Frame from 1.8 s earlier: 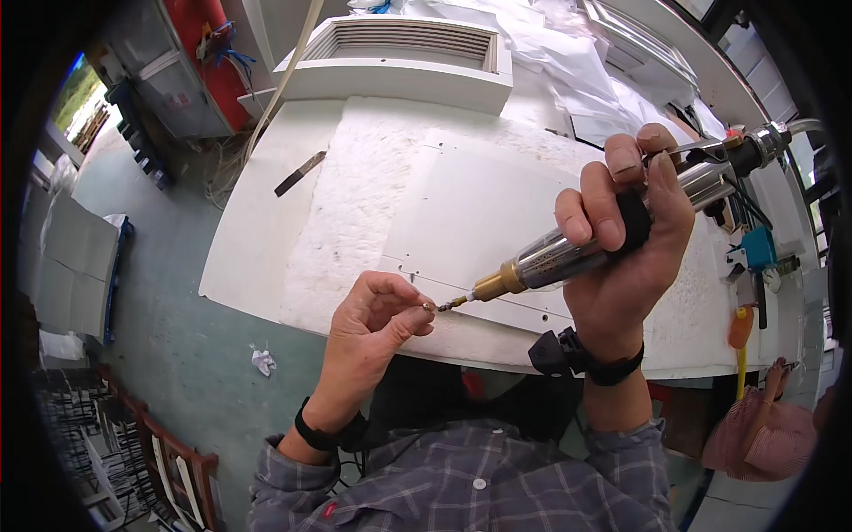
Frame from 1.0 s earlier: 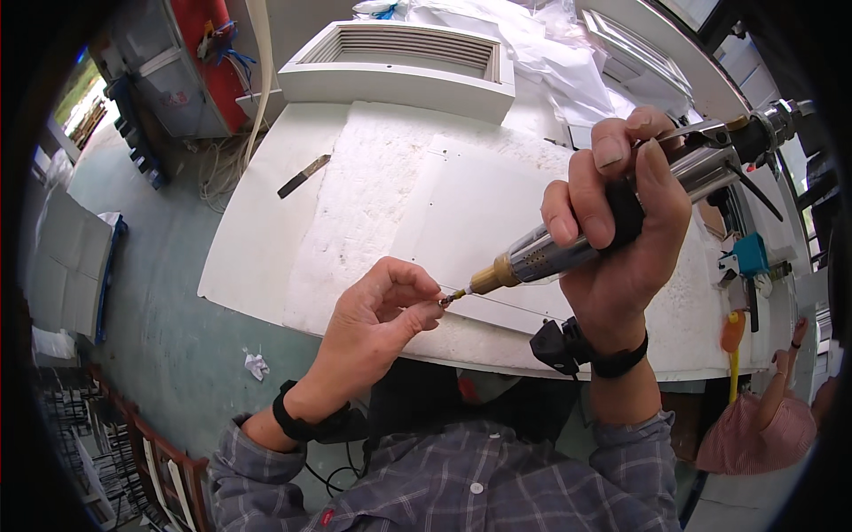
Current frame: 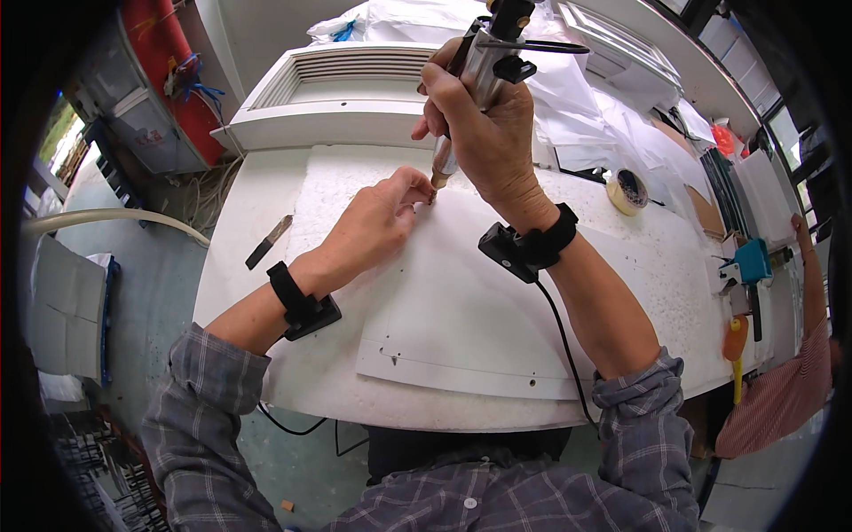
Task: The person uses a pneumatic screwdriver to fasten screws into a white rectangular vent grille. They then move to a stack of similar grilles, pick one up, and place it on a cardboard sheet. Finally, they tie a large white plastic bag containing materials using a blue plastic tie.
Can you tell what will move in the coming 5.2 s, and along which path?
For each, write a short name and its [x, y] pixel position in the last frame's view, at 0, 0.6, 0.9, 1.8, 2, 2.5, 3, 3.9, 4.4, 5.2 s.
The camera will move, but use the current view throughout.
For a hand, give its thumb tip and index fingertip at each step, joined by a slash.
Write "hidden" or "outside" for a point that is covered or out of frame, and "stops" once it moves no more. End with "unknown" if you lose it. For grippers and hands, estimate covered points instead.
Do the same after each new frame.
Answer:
silver pneumatic screwdriver: [473, 86] [472, 91] [444, 91] [600, 244] [588, 279] [572, 300] [564, 306] [457, 289] [405, 304] [732, 276]
small metal screw: [394, 359] [394, 359] [394, 359] hidden hidden [408, 370] [409, 369] [400, 354] [400, 369] hidden
left hand: [405, 210]/[423, 190] [409, 253]/[416, 209] [408, 254]/[416, 210] [393, 361]/[390, 353] [397, 371]/[390, 365] [402, 381]/[396, 367] [406, 379]/[394, 360] [386, 357]/[384, 335] [367, 344]/[368, 325] [583, 280]/[586, 273]
right hand: [430, 74]/[421, 73] [424, 90]/[430, 99] [400, 100]/[406, 103] [611, 195]/[582, 180] [610, 208]/[578, 193] [590, 231]/[559, 207] [575, 248]/[546, 226] [367, 298]/[358, 272] [330, 340]/[345, 327] [741, 245]/[732, 231]

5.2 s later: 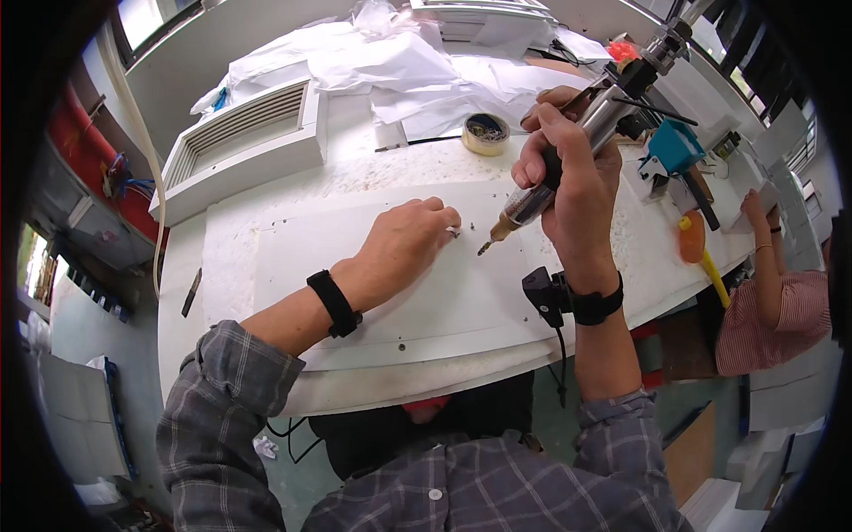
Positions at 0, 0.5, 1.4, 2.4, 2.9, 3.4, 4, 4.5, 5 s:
silver pneumatic screwdriver: [566, 149] [538, 162] [293, 222] [200, 237] [196, 251] [195, 273] [559, 138] [573, 167] [416, 181]
small metal screw: hidden hidden [313, 321] [282, 320] [288, 324] [275, 334] hidden hidden hidden
left hand: [445, 234]/[448, 227] [401, 245]/[394, 240] [279, 330]/[272, 317] [263, 330]/[260, 316] [260, 337]/[260, 321] [246, 339]/[246, 318] [438, 237]/[442, 231] [447, 247]/[440, 239] [324, 313]/[317, 305]
right hand: [550, 108]/[539, 102] [536, 103]/[517, 87] [271, 163]/[268, 149] [165, 248]/[166, 241] [164, 277]/[176, 272] [163, 301]/[181, 291] [538, 91]/[525, 75] [573, 121]/[559, 109] [427, 99]/[393, 96]

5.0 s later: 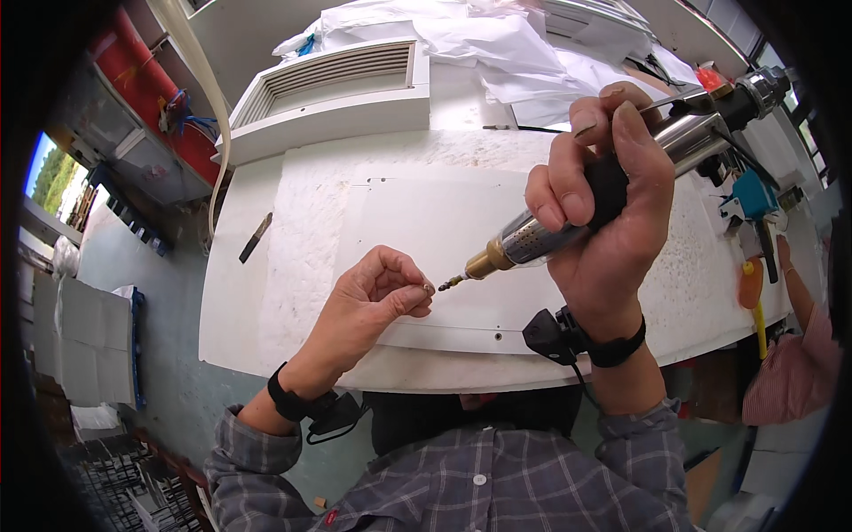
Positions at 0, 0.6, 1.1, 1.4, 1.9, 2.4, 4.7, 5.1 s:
silver pneumatic screwdriver: [606, 186] [551, 180] [484, 159] [343, 124] [324, 118] [318, 141] [560, 101] [471, 96]
small metal screw: [429, 286] [424, 290] [394, 280] [358, 249] [363, 239] [356, 243] hidden hidden
left hand: [423, 289]/[415, 279] [407, 294]/[402, 281] [384, 280]/[380, 271] [348, 255]/[347, 239] [342, 254]/[351, 232] [335, 260]/[340, 226] [407, 252]/[410, 248] [384, 254]/[381, 239]
right hand: [638, 111]/[597, 92] [567, 102]/[528, 92] [475, 81]/[447, 73] [285, 103]/[290, 103] [270, 132]/[279, 134] [272, 165]/[296, 167] [565, 39]/[544, 45] [451, 34]/[438, 42]

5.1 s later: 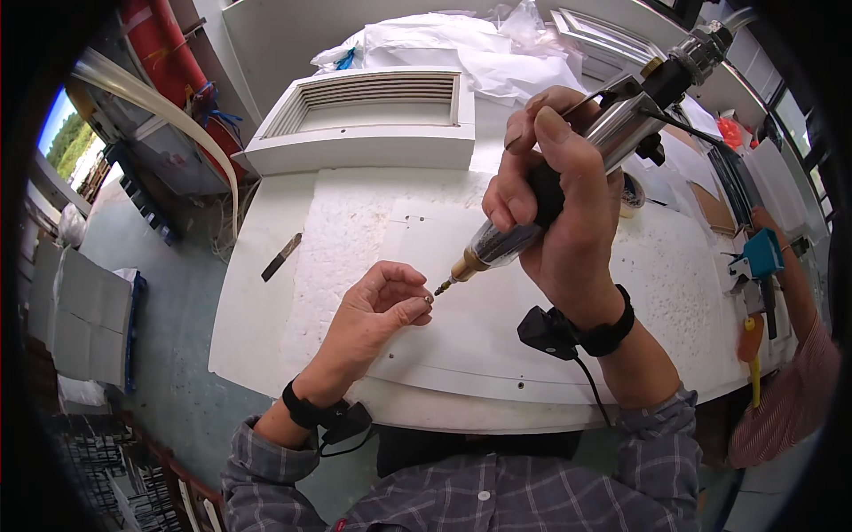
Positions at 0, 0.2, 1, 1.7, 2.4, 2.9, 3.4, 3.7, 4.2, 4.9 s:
silver pneumatic screwdriver: [559, 184] [548, 181] [421, 114] [412, 128] [700, 173] [731, 263] [733, 286] [733, 300] [700, 338] [673, 343]
small metal screw: [429, 299] [430, 298] [409, 221] [412, 221] [420, 227] [426, 231] stops
left hand: [424, 298]/[420, 281] [424, 298]/[420, 278] [397, 235]/[401, 219] [400, 246]/[398, 205] [475, 258]/[480, 244] [598, 296]/[607, 293] [616, 298]/[615, 289] [573, 323]/[569, 314] [519, 381]/[513, 372] [512, 379]/[510, 364]
right hand: [553, 117]/[533, 117] [543, 116]/[523, 117] [372, 109]/[372, 109] [365, 135]/[375, 140] [686, 127]/[670, 114] [739, 229]/[730, 223] unknown

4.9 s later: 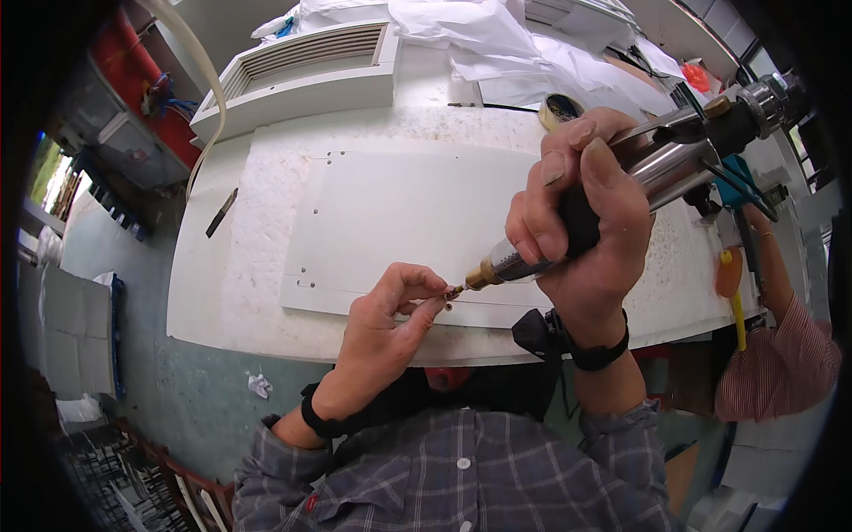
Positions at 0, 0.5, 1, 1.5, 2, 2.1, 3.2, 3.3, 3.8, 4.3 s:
silver pneumatic screwdriver: [592, 210] [542, 213] [506, 205] [510, 200] [563, 148] [569, 145] [654, 158] [674, 168] [652, 173] [645, 165]
small metal screw: [449, 294] [451, 293] [449, 298] [443, 272] stops
left hand: [439, 303]/[435, 286] [432, 304]/[441, 282] [429, 325]/[432, 291] [429, 316]/[433, 288] [469, 236]/[473, 203] [473, 233]/[476, 209] [581, 229]/[571, 216] [567, 185]/[559, 172] [545, 115]/[541, 112] [553, 108]/[548, 104]
right hand: [598, 145]/[571, 136] [456, 191]/[461, 179] [427, 203]/[450, 193] [434, 191]/[452, 192] [595, 78]/[553, 75] [602, 69]/[555, 61] [687, 105]/[644, 87] [690, 122]/[655, 109] [663, 136]/[637, 132] [656, 133]/[634, 131]

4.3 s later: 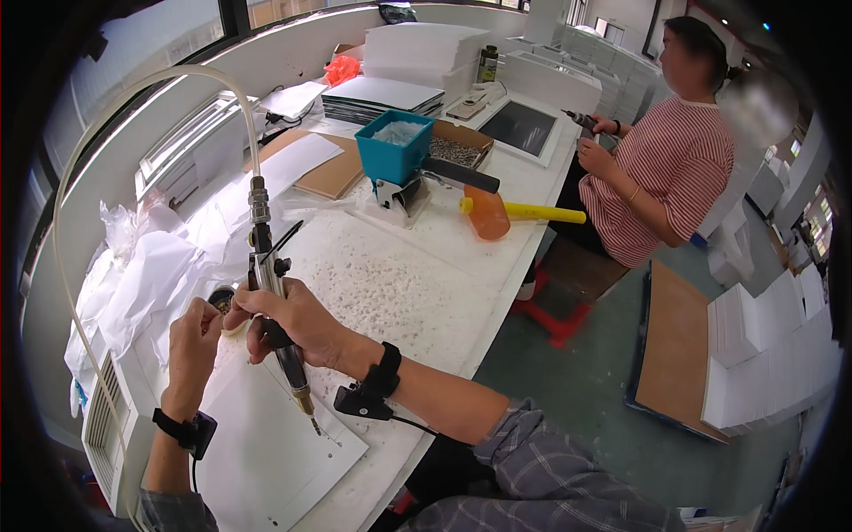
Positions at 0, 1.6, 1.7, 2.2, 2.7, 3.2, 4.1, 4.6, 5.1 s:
silver pneumatic screwdriver: [273, 319] [117, 370] [118, 370] [125, 379] [123, 364] [277, 264] [305, 267] [303, 275] [300, 278]
small metal screw: hidden [210, 408] [211, 408] [198, 420] stops
left hand: [219, 317]/[214, 319] [200, 423]/[193, 408] [199, 422]/[194, 407] [210, 433]/[193, 406] [220, 443]/[194, 412] [241, 305]/[241, 304] [249, 325]/[247, 326] [272, 373]/[270, 361] [273, 374]/[273, 362]
right hand: [246, 289]/[240, 305] [96, 367]/[105, 371] [97, 373]/[106, 377] [108, 391]/[119, 394] [99, 363]/[106, 364] [252, 224]/[255, 224] [282, 231]/[276, 234] [291, 217]/[285, 235] [291, 225]/[282, 234]

